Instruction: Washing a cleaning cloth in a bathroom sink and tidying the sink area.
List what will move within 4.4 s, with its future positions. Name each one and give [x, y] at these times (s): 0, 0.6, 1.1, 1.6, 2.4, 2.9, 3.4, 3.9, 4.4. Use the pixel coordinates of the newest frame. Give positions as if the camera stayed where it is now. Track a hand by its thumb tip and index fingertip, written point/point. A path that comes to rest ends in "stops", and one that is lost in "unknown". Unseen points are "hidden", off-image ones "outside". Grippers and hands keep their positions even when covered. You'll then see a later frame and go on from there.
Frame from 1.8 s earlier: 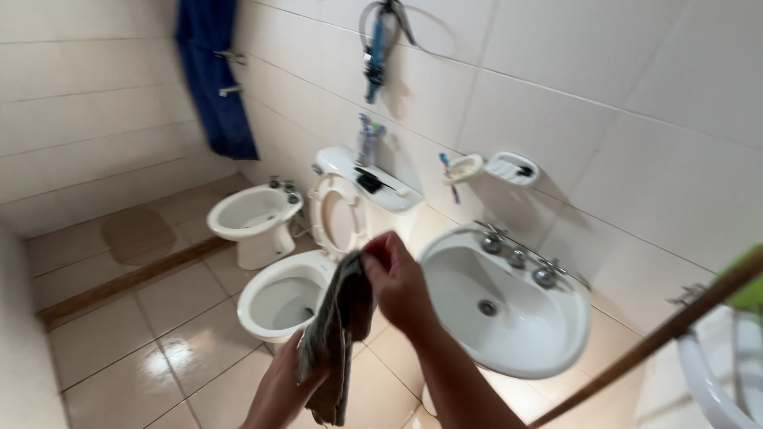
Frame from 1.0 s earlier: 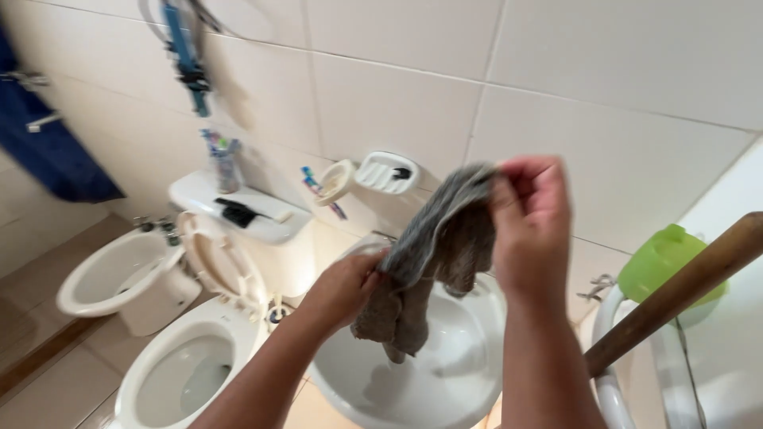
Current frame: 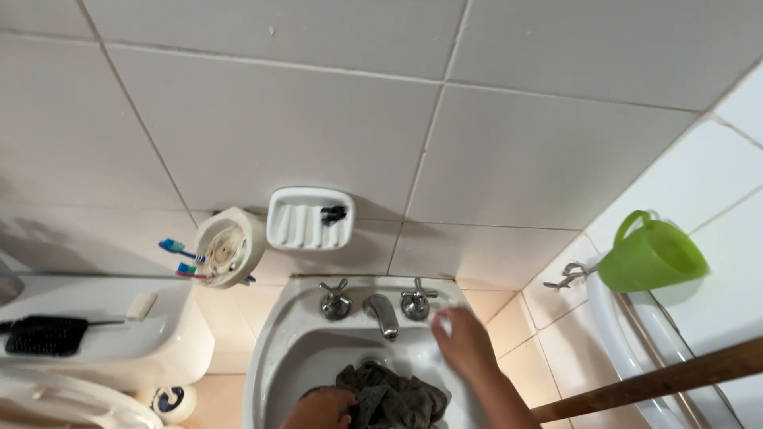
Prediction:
grey cleaning cloth: [391, 399] [399, 400] [396, 403] [368, 399] [412, 382] [362, 404] [405, 376] [387, 368] [392, 361]
left hand: [344, 414]/[354, 403] [380, 398]/[385, 373] outside/[387, 389] [355, 359]/[375, 350] [390, 364]/[404, 357] [369, 365]/[368, 360] [380, 365]/[383, 345] [381, 374]/[388, 357] [382, 379]/[379, 342]
right hand: [431, 321]/[431, 321] [402, 292]/[421, 292] [452, 348]/[447, 345] [382, 392]/[386, 379] [458, 357]/[445, 357] [370, 380]/[374, 370] [432, 361]/[429, 358] [390, 374]/[386, 359] [396, 368]/[401, 349]

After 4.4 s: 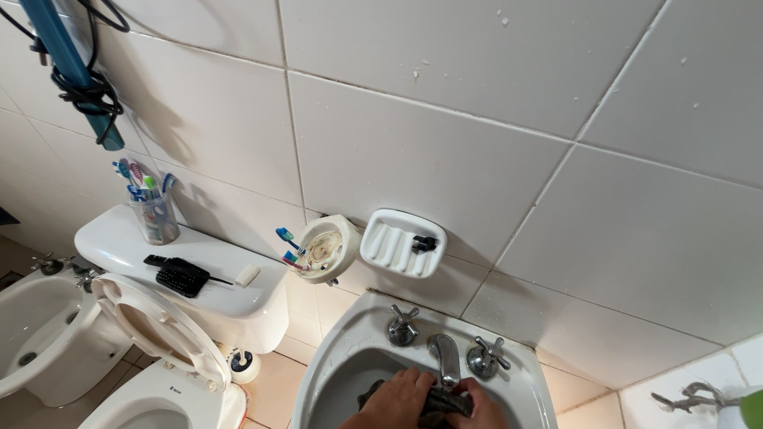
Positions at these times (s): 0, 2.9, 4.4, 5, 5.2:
grey cleaning cloth: [439, 405] [397, 409] outside [474, 411] [496, 386]
left hand: [424, 420]/[431, 380] [315, 280]/[315, 298] outside/[421, 414] [452, 380]/[455, 378] [457, 343]/[468, 343]
right hand: [441, 414]/[452, 396] [432, 421]/[429, 420] outside [570, 382]/[556, 360] [626, 388]/[616, 353]

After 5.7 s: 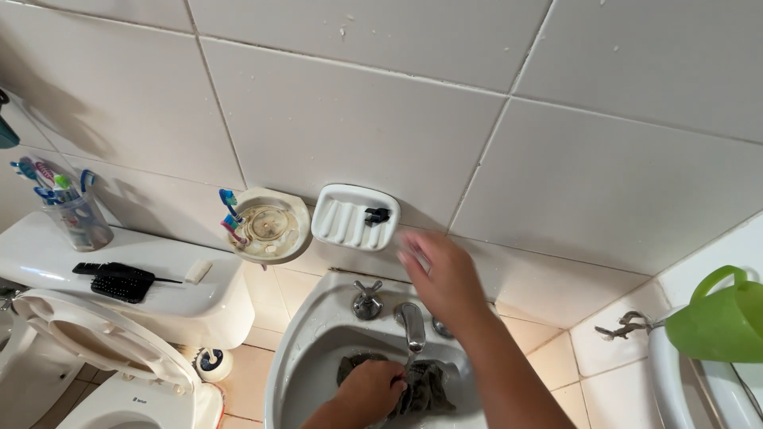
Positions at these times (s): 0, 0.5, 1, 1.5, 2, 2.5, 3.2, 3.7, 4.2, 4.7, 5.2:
grey cleaning cloth: [411, 385] [417, 385] [410, 383] [378, 376] [378, 376] [378, 376] [378, 376] [401, 385] [394, 381] [400, 376] [423, 360]
small black clip: [377, 216] [413, 224] [474, 336] [549, 419] outside outside hidden hidden hidden hidden hidden
left hand: [401, 382]/[398, 391] [413, 363]/[417, 363] [429, 404]/[422, 387] [517, 416]/[512, 372] outside outside outside [389, 396]/[390, 390] [391, 401]/[399, 389] [394, 371]/[397, 354] [411, 304]/[413, 310]
right hand: [406, 254]/[403, 252] [416, 233]/[411, 218] [480, 350]/[478, 331] outside/[561, 423] outside outside outside outside/[414, 420] [410, 395]/[409, 391] [407, 375]/[415, 372] [454, 334]/[467, 326]

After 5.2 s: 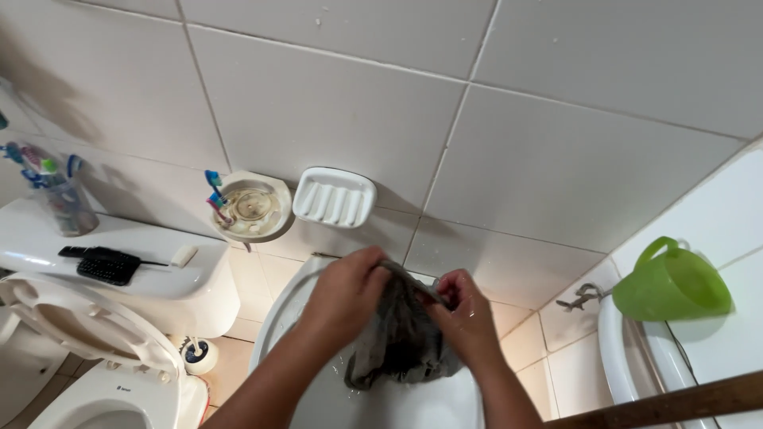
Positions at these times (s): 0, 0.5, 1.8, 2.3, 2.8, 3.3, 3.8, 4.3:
grey cleaning cloth: [399, 331] [372, 326] [365, 349] [434, 333] [365, 342] [365, 340] [405, 317] [406, 349]
left hand: [383, 270]/[386, 276] [346, 239]/[353, 248] [344, 289]/[348, 289] [379, 332]/[381, 337] [351, 295]/[351, 307] [341, 280]/[350, 289] [342, 249]/[361, 252] [352, 336]/[352, 343]
right hand: [425, 303]/[437, 295] [430, 328]/[416, 315] [420, 347]/[402, 327] [507, 330]/[482, 296] [392, 347]/[381, 329] [407, 337]/[394, 329] [492, 301]/[474, 281] [450, 313]/[440, 303]

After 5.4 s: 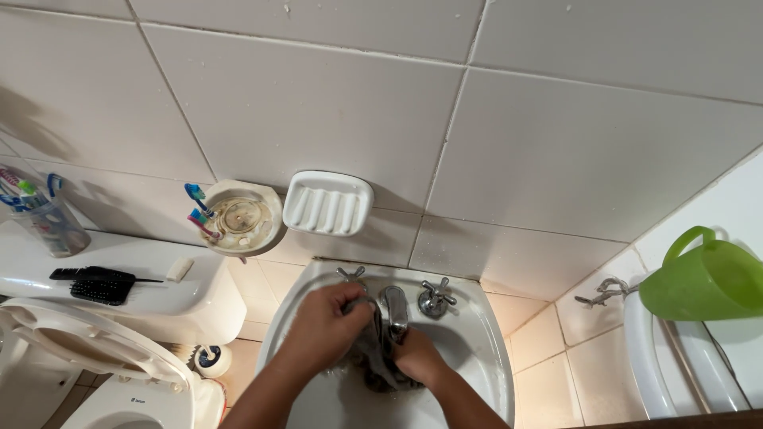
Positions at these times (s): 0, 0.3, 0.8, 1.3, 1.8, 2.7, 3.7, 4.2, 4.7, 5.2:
grey cleaning cloth: [378, 352] [372, 355] [421, 348] [372, 345] [374, 352] [383, 360] [395, 313] [398, 297] [422, 336] [455, 342]
left hand: [362, 310]/[351, 324] [357, 295]/[358, 302] [392, 332]/[394, 331] [363, 287]/[367, 303] [360, 292]/[365, 303] [352, 315]/[352, 323] [356, 260]/[348, 267] [326, 237]/[323, 238] [368, 310]/[370, 315] [413, 349]/[410, 353]
right hand: [382, 343]/[384, 348] [390, 338]/[393, 349] [440, 311]/[436, 313] [391, 341]/[393, 351] [407, 329]/[401, 339] [407, 343]/[401, 329] [479, 289]/[475, 283] [523, 278]/[516, 253] [502, 303]/[489, 295] [510, 314]/[501, 300]

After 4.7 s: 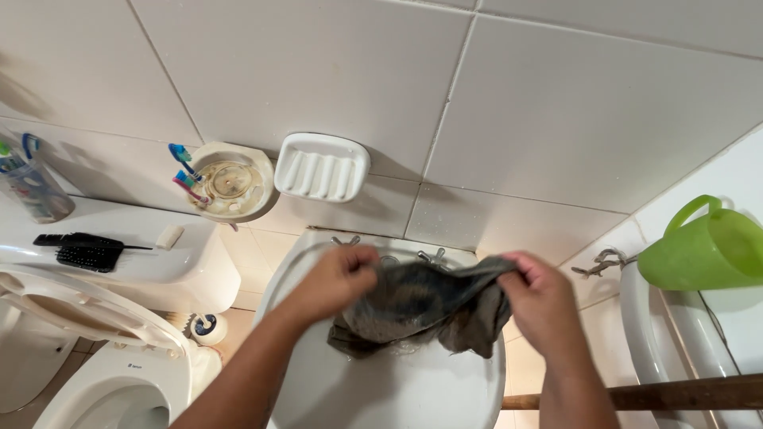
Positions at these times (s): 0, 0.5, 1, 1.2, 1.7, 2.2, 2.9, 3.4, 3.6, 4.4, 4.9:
grey cleaning cloth: [420, 305] [451, 312] [360, 325] [355, 324] [363, 311] [435, 302] [434, 292] [365, 315] [359, 329] [358, 278] [385, 289]
left hand: [365, 278]/[368, 284] [409, 318]/[406, 323] [341, 277]/[333, 289] [340, 256]/[317, 275] [348, 232]/[343, 236] [393, 315]/[379, 311] [402, 260]/[372, 284] [353, 267]/[329, 294] [359, 278]/[323, 305] [265, 184]/[277, 211] [305, 192]/[272, 241]
right hand: [502, 273]/[488, 265] [508, 284]/[499, 271] [383, 319]/[382, 313] [373, 312]/[366, 310] [408, 294]/[411, 303] [483, 278]/[480, 268] [564, 255]/[555, 250] [411, 325]/[402, 317] [379, 324]/[379, 319] [492, 294]/[472, 272] [516, 285]/[504, 259]

